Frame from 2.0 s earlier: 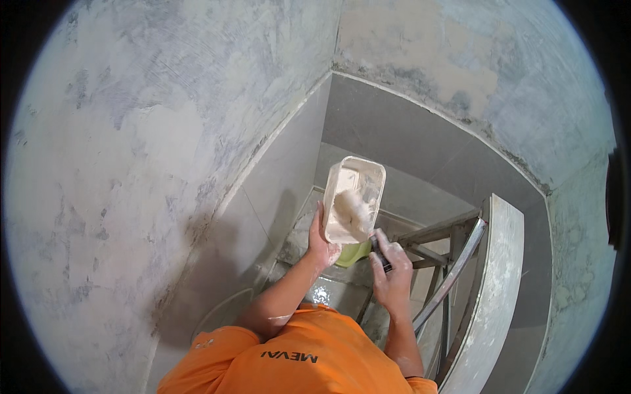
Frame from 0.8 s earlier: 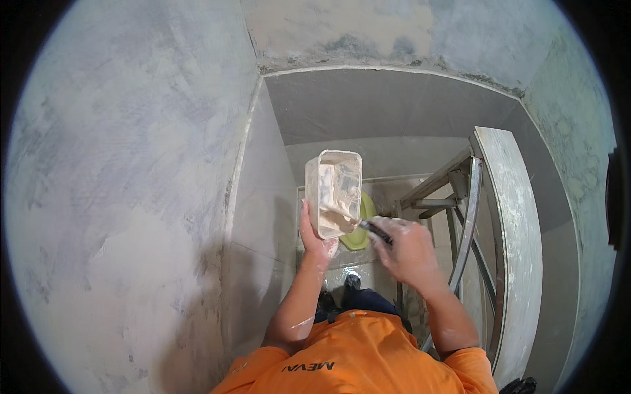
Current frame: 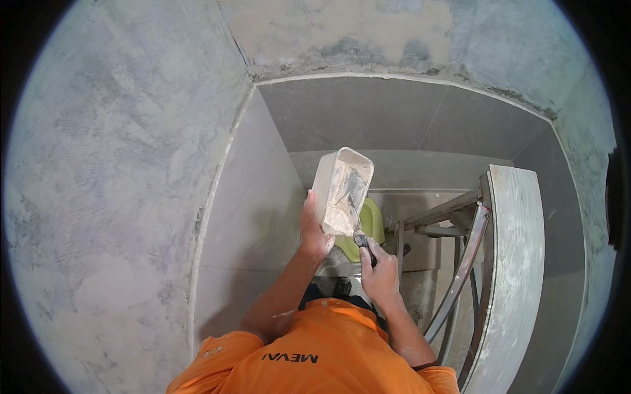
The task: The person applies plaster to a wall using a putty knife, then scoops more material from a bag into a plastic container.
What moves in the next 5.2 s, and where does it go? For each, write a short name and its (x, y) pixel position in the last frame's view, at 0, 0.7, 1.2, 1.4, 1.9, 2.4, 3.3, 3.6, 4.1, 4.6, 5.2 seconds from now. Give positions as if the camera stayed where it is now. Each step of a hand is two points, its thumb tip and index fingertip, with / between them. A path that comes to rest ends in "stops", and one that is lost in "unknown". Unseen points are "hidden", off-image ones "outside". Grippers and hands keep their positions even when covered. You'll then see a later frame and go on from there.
white plastic plaster container: (343, 191) (336, 155) (325, 160) (324, 160) (324, 151) (303, 150) (325, 137) (315, 123) (360, 172) (371, 195) (305, 124)
black-handled putty knife: (358, 232) (353, 176) (332, 173) (347, 165) (347, 192) (367, 218) (364, 211) (399, 212) (389, 223) (377, 234) (336, 141)
left hand: (308, 191)/(331, 185) (304, 161)/(327, 157) (301, 167)/(319, 162) (301, 167)/(321, 161) (305, 160)/(329, 157) (276, 162)/(299, 150) (302, 150)/(322, 139) (286, 137)/(307, 125) (332, 164)/(346, 168) (352, 178)/(365, 187) (279, 125)/(303, 127)
right hand: (364, 250)/(366, 239) (362, 189)/(359, 184) (344, 186)/(343, 171) (357, 183)/(359, 167) (360, 224)/(357, 201) (382, 238)/(378, 229) (377, 246)/(378, 223) (404, 241)/(403, 231) (407, 240)/(402, 230) (396, 239)/(387, 231) (337, 159)/(336, 150)

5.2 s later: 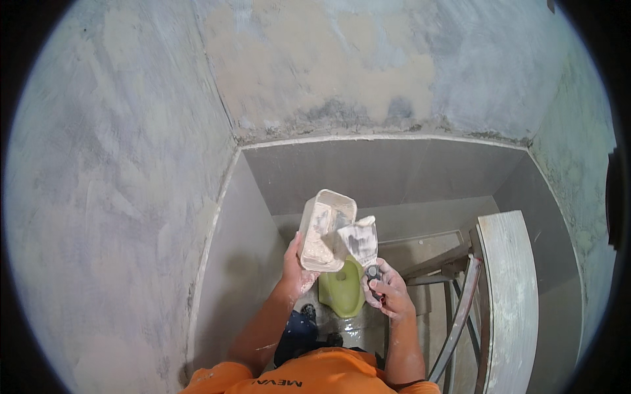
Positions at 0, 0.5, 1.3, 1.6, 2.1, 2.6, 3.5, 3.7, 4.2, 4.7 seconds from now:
white plastic plaster container: (326, 230) (237, 123) (225, 94) (248, 79) (262, 66) (252, 69) (248, 82) (239, 86) (214, 101) (218, 106)
black-handled putty knife: (368, 259) (273, 103) (264, 71) (293, 62) (297, 51) (314, 46) (280, 60) (291, 63) (242, 75) (228, 74)
left hand: (299, 233)/(322, 231) (219, 127)/(234, 126) (210, 96)/(222, 96) (232, 81)/(244, 81) (248, 67)/(261, 66) (236, 70)/(249, 69) (233, 84)/(245, 82) (224, 89)/(236, 87) (204, 107)/(213, 101) (206, 112)/(217, 106)
right hand: (372, 281)/(366, 266) (275, 106)/(276, 107) (268, 74)/(271, 71) (297, 65)/(301, 61) (302, 52)/(305, 51) (311, 49)/(316, 51) (283, 61)/(289, 62) (292, 64)/(298, 66) (244, 73)/(251, 72) (231, 74)/(237, 75)

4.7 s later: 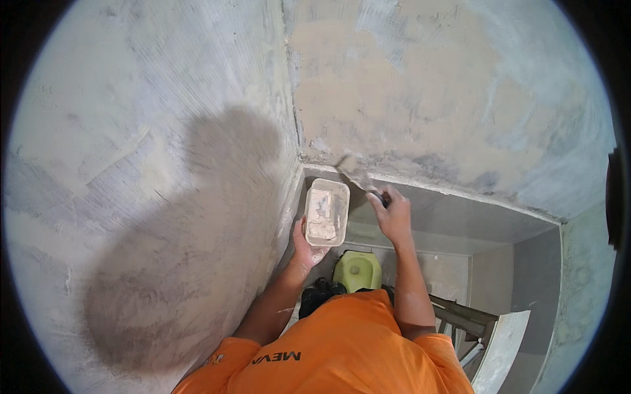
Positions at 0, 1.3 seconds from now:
white plastic plaster container: (326, 212) (355, 201)
black-handled putty knife: (364, 181) (381, 236)
left hand: (304, 217)/(323, 209) (326, 203)/(347, 199)
right hand: (373, 193)/(382, 195) (394, 253)/(391, 240)

